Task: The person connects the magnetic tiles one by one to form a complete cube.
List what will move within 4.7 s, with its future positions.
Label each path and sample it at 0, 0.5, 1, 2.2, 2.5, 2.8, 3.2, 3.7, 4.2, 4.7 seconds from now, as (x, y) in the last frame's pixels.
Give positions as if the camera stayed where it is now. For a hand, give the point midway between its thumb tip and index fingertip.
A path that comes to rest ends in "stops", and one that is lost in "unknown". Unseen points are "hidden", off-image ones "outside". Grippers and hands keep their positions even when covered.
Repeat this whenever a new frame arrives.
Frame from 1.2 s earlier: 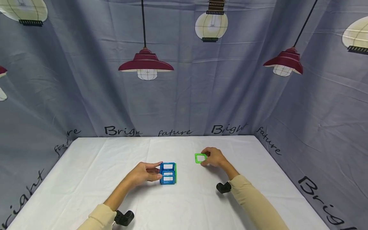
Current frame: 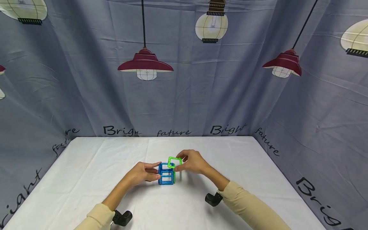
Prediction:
green square magnetic tile: (175, 163) (169, 167) (167, 167) (167, 168) (167, 169) (167, 169) (167, 169) (167, 169) (168, 168) (175, 160)
blue and green magnetic tile cube: (167, 174) (167, 174) (167, 174) (167, 174) (167, 174) (167, 174) (167, 174) (167, 174) (168, 173) (175, 165)
left hand: (165, 170) (165, 170) (165, 170) (165, 171) (165, 171) (164, 171) (164, 170) (165, 171) (166, 169) (173, 162)
right hand: (180, 165) (174, 168) (171, 169) (171, 170) (171, 170) (172, 170) (172, 170) (174, 170) (178, 172) (184, 164)

